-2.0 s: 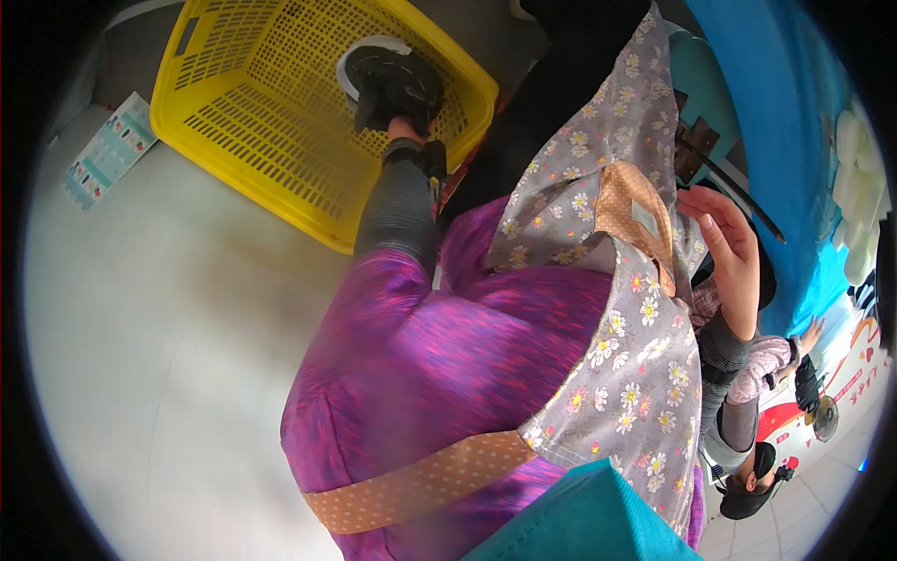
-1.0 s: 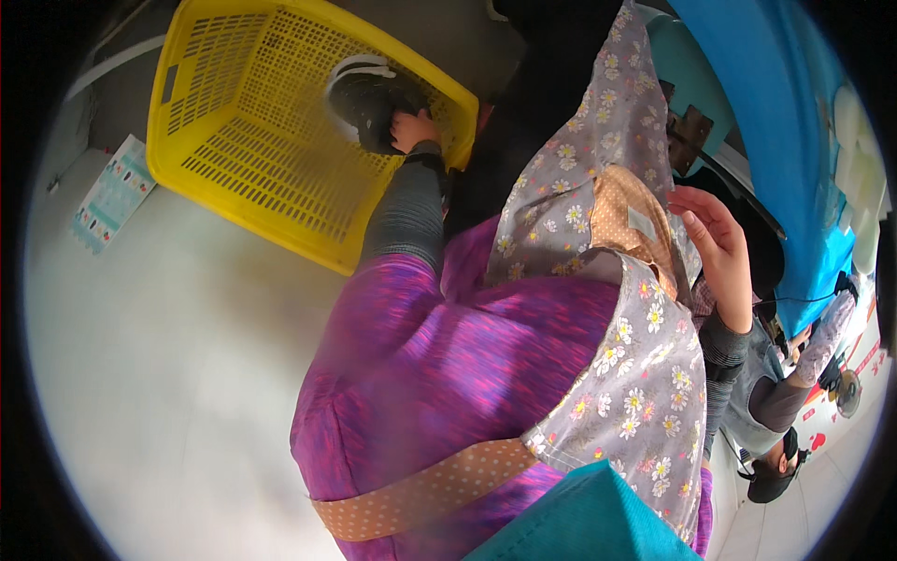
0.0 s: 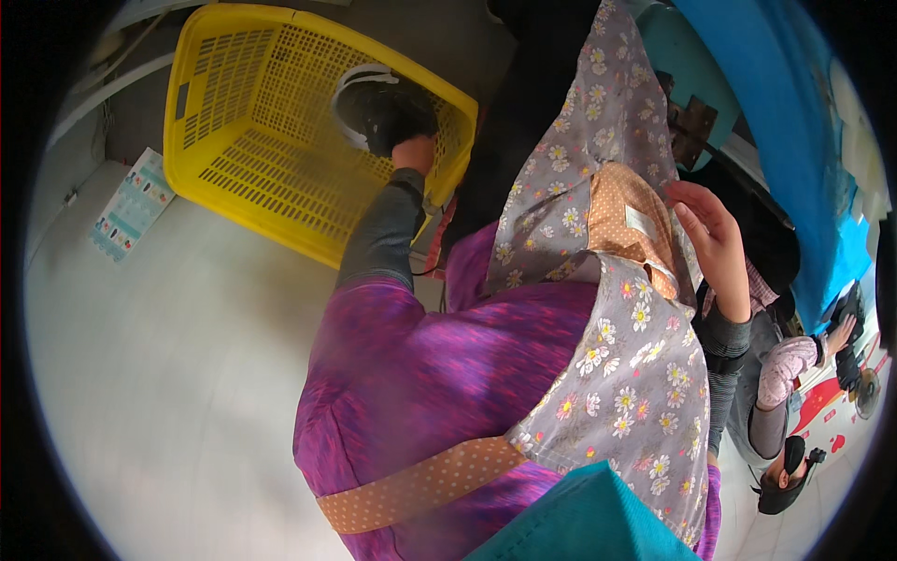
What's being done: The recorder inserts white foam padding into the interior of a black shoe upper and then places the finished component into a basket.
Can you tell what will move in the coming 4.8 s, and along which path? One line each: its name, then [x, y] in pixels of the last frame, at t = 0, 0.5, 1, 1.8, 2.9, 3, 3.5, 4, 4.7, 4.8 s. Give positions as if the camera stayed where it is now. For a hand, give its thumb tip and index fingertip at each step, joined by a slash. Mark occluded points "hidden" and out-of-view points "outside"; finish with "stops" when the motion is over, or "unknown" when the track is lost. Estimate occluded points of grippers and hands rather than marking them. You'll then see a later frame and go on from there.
left hand: [436, 140]/[420, 146] [425, 148]/[418, 144] [410, 132]/[372, 137] [397, 102]/[351, 135] outside [709, 10]/outside [792, 232]/[802, 229] unknown
right hand: [679, 207]/[675, 187] [673, 205]/[670, 186] [674, 205]/[670, 185] [670, 212]/[669, 194] [775, 295]/[760, 301] [828, 297]/[808, 299] unknown

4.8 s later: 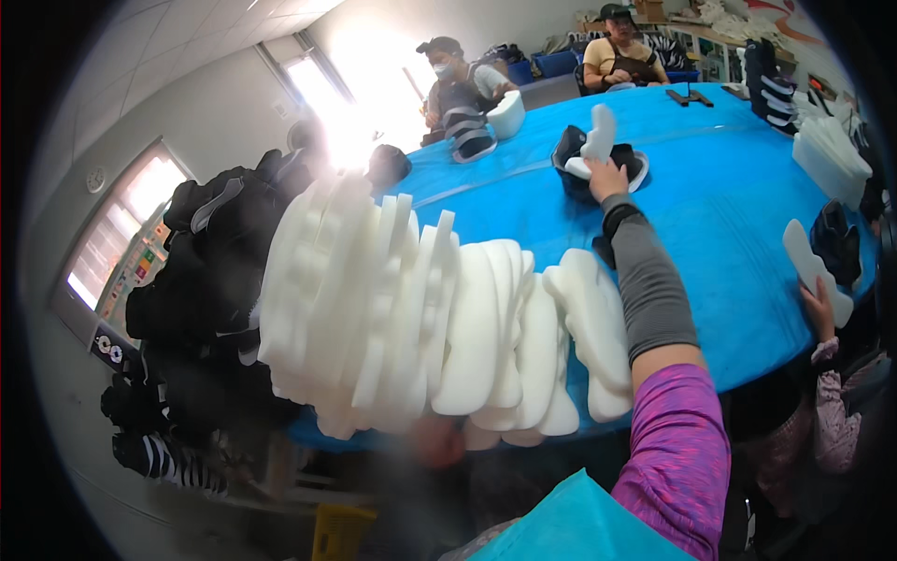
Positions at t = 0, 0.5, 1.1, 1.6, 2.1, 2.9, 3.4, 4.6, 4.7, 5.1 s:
white foam padding strip: [597, 139] [606, 147] [636, 210] [707, 211] [743, 422] [677, 460] [635, 478] [594, 531] [594, 532] [592, 540]
black shoe upper with white trim: [583, 164] [583, 164] [583, 162] [617, 169] [711, 348] [713, 375] stops
left hand: [448, 430]/[453, 422] [446, 427]/[449, 415] [453, 431]/[455, 422] [449, 423]/[452, 414] [449, 416]/[449, 411] [579, 514]/[583, 485] [562, 468]/[552, 434] [557, 516]/[616, 470] [557, 518]/[616, 471] [558, 527]/[628, 482]
right hand: [592, 171]/[583, 156] [610, 152]/[608, 139] [565, 182]/[563, 158] [637, 161]/[640, 152] [662, 384]/[672, 369] [775, 376]/[753, 393] [742, 447]/[734, 425] [628, 523]/[644, 485] [628, 522]/[644, 485] [621, 530]/[635, 478]

